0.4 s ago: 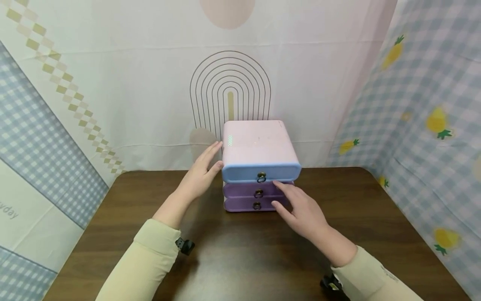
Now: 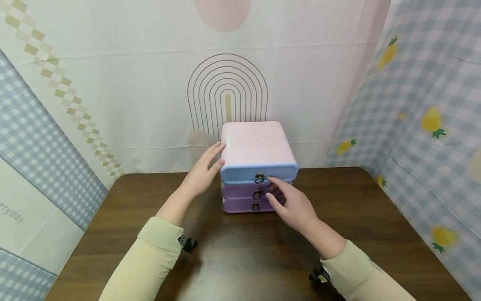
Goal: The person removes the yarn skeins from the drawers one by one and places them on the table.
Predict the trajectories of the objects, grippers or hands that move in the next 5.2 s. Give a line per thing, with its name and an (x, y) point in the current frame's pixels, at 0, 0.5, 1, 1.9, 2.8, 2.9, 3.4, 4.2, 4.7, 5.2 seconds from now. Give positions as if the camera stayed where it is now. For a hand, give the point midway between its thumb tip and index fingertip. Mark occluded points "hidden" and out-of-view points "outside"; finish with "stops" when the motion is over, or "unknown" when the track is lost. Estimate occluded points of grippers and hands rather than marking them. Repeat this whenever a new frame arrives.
blue plastic drawer with ring pull: (259, 174) (259, 174) (259, 174) (259, 173) (260, 174) (260, 175) (260, 178) (263, 190) (264, 193) (264, 194)
right hand: (267, 187) (263, 186) (260, 185) (259, 184) (260, 184) (260, 185) (261, 190) (264, 209) (266, 215) (267, 216)

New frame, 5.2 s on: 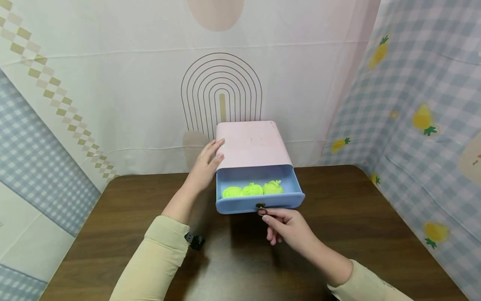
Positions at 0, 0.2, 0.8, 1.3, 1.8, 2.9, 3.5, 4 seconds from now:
right hand: (262, 215) (262, 215) (263, 218) (262, 222) (266, 224) (288, 206) (296, 187) (285, 186)

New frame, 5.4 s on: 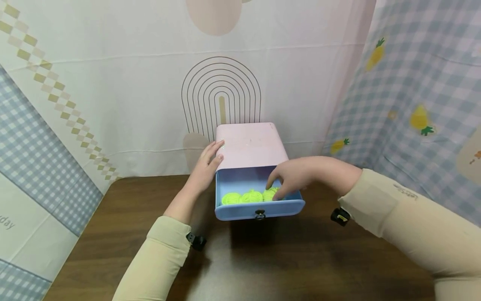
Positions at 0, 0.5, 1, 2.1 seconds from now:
neon green yarn skein: (271, 195) (271, 196) (271, 194) (296, 172)
right hand: (270, 196) (271, 196) (271, 195) (295, 175)

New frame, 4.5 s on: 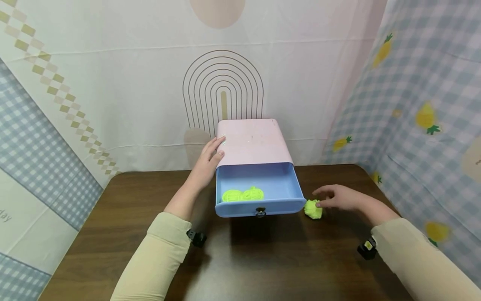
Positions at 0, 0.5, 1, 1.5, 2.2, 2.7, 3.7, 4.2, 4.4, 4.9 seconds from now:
joined pair of neon green yarn skeins: (243, 195) (243, 195) (243, 195) (243, 195) (243, 195) (243, 195) (241, 196) (244, 194) (246, 193) (252, 181)
right hand: (316, 200) (316, 189) (314, 178) (301, 169) (274, 182) (257, 188) (251, 199) (253, 199) (255, 197) (261, 184)

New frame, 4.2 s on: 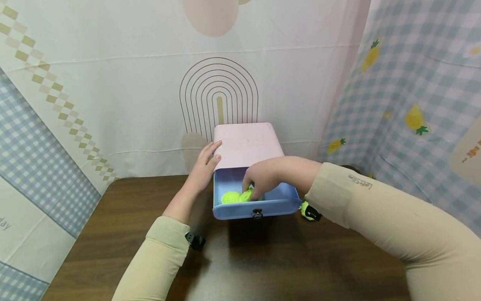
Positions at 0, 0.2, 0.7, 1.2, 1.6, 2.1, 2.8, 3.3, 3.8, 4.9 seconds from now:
joined pair of neon green yarn skeins: (240, 196) (243, 195) (248, 182) (270, 168) (298, 167) (325, 185) (335, 210) stops
right hand: (249, 200) (251, 198) (257, 186) (279, 172) (305, 172) (330, 190) (341, 214) (340, 212) (341, 207) (330, 205)

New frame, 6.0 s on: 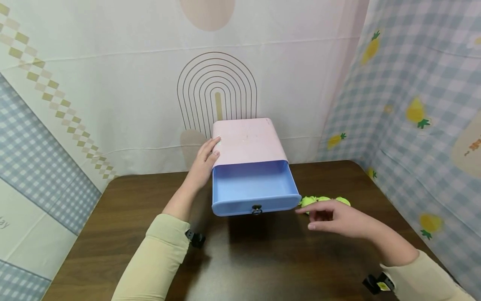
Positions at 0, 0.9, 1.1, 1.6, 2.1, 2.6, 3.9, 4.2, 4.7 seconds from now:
blue plastic drawer with ring pull: (256, 192) (256, 192) (256, 192) (256, 192) (255, 193) (255, 193) (254, 190) (253, 188) (252, 179)
right hand: (305, 220) (275, 222) (271, 222) (264, 220) (258, 220) (256, 218) (255, 214) (254, 208) (252, 192)

